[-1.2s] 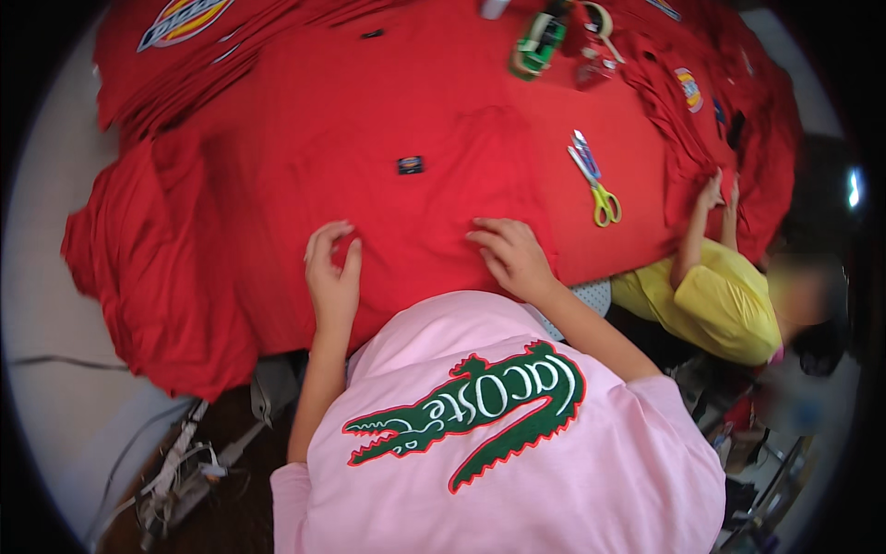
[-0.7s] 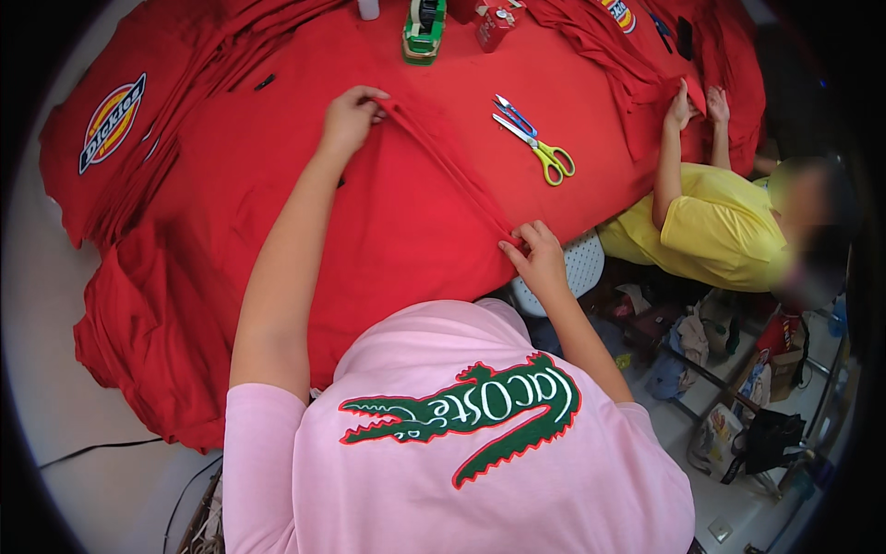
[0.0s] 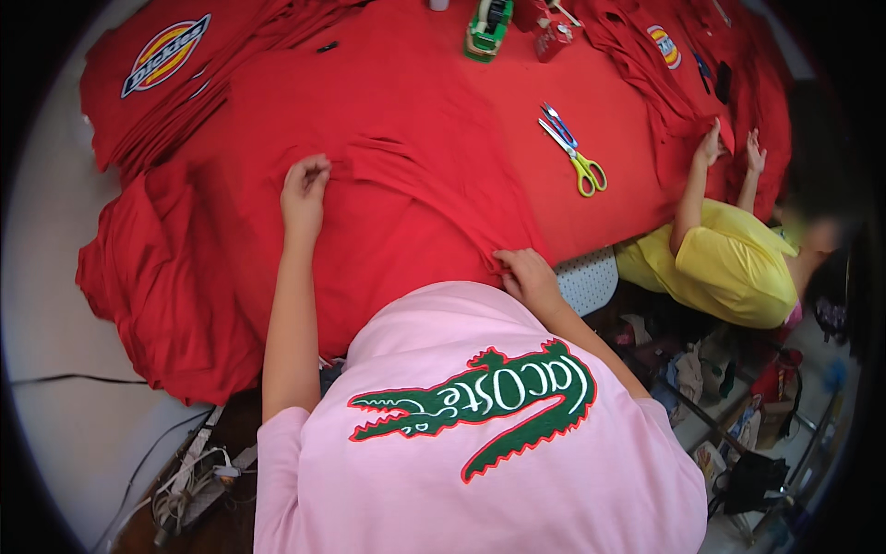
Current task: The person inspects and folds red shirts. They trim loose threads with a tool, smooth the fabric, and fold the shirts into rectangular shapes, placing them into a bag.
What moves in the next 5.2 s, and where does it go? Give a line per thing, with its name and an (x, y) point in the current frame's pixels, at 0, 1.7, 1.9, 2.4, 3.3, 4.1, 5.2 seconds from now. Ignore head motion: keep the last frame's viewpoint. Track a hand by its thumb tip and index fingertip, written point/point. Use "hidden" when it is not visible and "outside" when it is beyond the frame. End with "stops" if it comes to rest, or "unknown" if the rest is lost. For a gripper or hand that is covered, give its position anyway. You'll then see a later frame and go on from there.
red sleeveless shirt: (401, 229) (367, 133) (364, 145) (364, 145) (367, 143) (349, 131) (346, 135)
yellow-handled scissors: (574, 157) (574, 157) (574, 157) (568, 151) (432, 147) (332, 225) (322, 232)
left hand: (324, 172)/(325, 168) (320, 244)/(312, 218) (286, 305)/(270, 284) (284, 299)/(276, 285) (314, 278)/(299, 266) (313, 247)/(257, 243) (311, 249)/(240, 252)
right hand: (508, 274)/(501, 257) (490, 189)/(481, 168) (529, 204)/(523, 183) (565, 179)/(562, 161) (461, 180)/(453, 172) (386, 221)/(370, 198) (372, 232)/(364, 211)

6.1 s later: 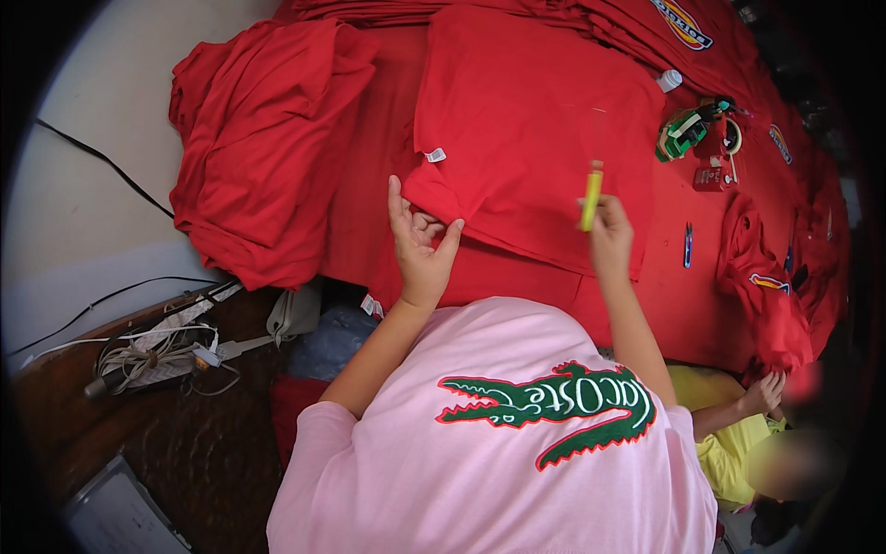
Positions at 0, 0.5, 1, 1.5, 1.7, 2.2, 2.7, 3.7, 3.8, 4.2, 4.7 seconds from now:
red sleeveless shirt: (533, 145) (549, 149) (556, 142) (558, 143) (557, 142) (557, 141) (555, 141) (546, 161) (548, 165) (549, 142) (536, 141)
yellow-handled scissors: (595, 177) (637, 238) (544, 222) (537, 220) (535, 219) (531, 212) (575, 198) (668, 272) stops
left hand: (460, 224)/(392, 177) (496, 235)/(468, 172) (497, 207)/(473, 154) (502, 210)/(463, 150) (502, 209)/(457, 148) (510, 221)/(459, 152) (482, 223)/(434, 165) (363, 219)/(367, 210) (343, 236)/(348, 234) (360, 166)/(372, 161) (522, 203)/(532, 164)
right hand: (586, 212)/(585, 208) (633, 268)/(634, 260) (555, 263)/(572, 238) (545, 260)/(561, 238) (541, 260)/(558, 240) (536, 254)/(556, 239) (573, 234)/(580, 232) (629, 287)/(629, 275) (631, 299)/(631, 291) (665, 241)/(672, 237) (530, 224)/(533, 189)

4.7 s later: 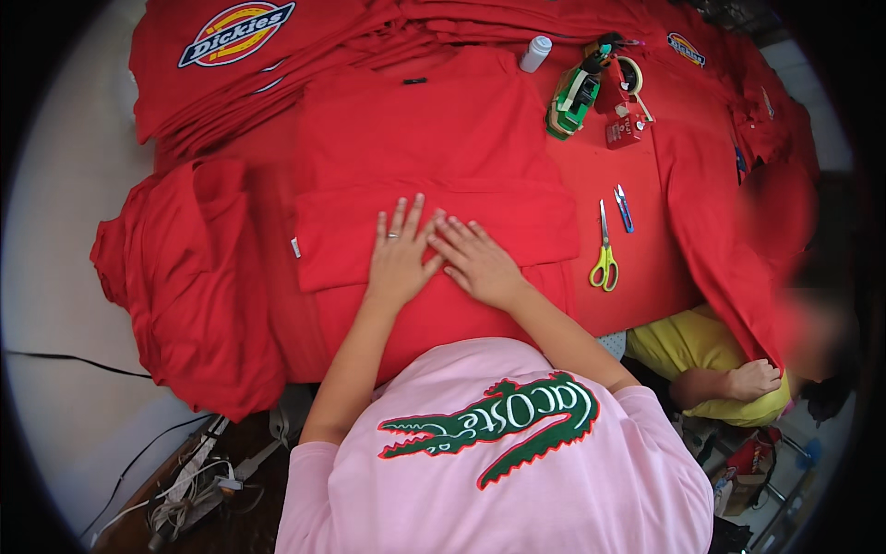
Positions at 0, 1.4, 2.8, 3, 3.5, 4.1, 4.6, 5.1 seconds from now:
yellow-handled scissors: (605, 249) (478, 254) (453, 248) (453, 248) (450, 247) (463, 240) (450, 252) (498, 225)
left hand: (435, 248)/(428, 207) (419, 245)/(391, 199) (423, 240)/(387, 185) (425, 242)/(383, 186) (415, 230)/(379, 182) (415, 233)/(370, 182) (412, 236)/(365, 182) (422, 241)/(389, 182)
right hand: (450, 266)/(437, 232) (495, 283)/(503, 272) (470, 283)/(489, 268) (471, 282)/(489, 267) (468, 282)/(487, 269) (475, 274)/(489, 270) (469, 285)/(486, 270) (505, 259)/(515, 258)

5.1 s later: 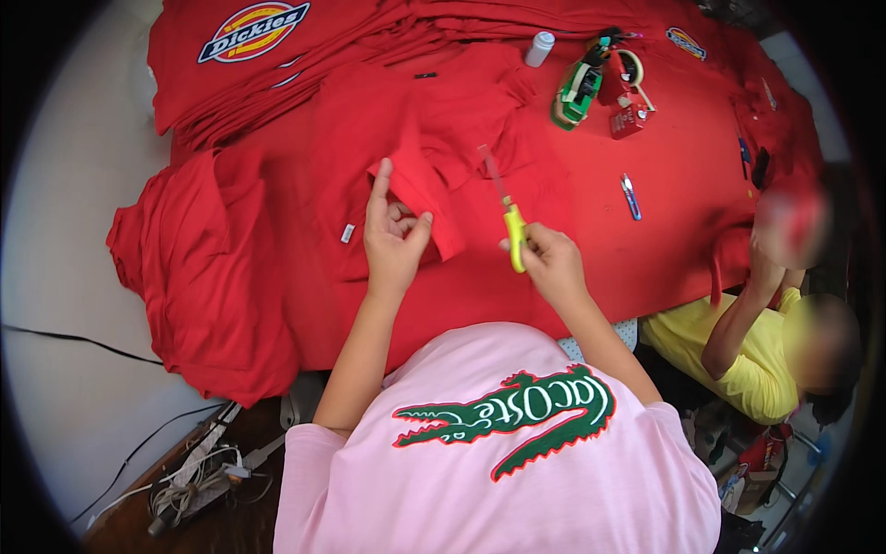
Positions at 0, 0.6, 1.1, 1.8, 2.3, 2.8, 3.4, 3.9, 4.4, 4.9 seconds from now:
red sleeveless shirt: (432, 159) (464, 196) (461, 212) (549, 365) (544, 378) (493, 407) (484, 538) (601, 509) (555, 549) (485, 298)
yellow-handled scissors: (509, 208) (604, 237) stops
left hand: (436, 223)/(404, 167) (445, 301)/(450, 286) (441, 332)/(438, 327) (487, 332)/(482, 291) (480, 348)/(487, 334) (430, 403)/(418, 371) outside (542, 516)/(551, 480) (208, 547)/(184, 548) (234, 405)/(203, 410)
right hand: (516, 243)/(527, 243) (592, 263)/(601, 258) (531, 313)/(528, 305) (628, 412)/(621, 410) (587, 425)/(658, 360) (548, 402)/(508, 393) (633, 447)/(625, 433) (647, 512)/(660, 506) (778, 387)/(792, 365) (698, 280)/(700, 263)

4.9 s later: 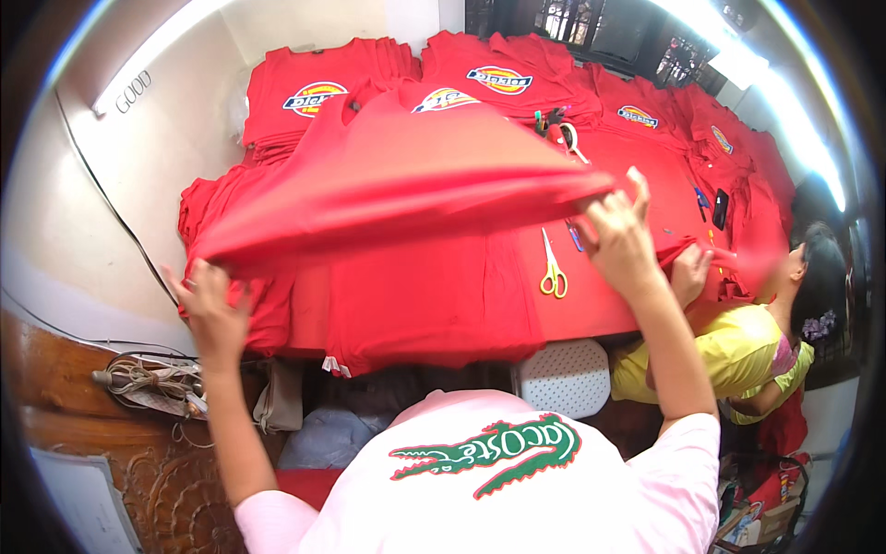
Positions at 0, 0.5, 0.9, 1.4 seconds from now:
red sleeveless shirt: (408, 194) (418, 252) (417, 245) (415, 243)
left hand: (241, 285)/(219, 275) (352, 382)/(346, 377) (395, 287)/(389, 257) (373, 255)/(365, 229)
right hand: (586, 222)/(579, 205) (547, 328)/(540, 314) (421, 297)/(415, 263) (454, 234)/(462, 204)

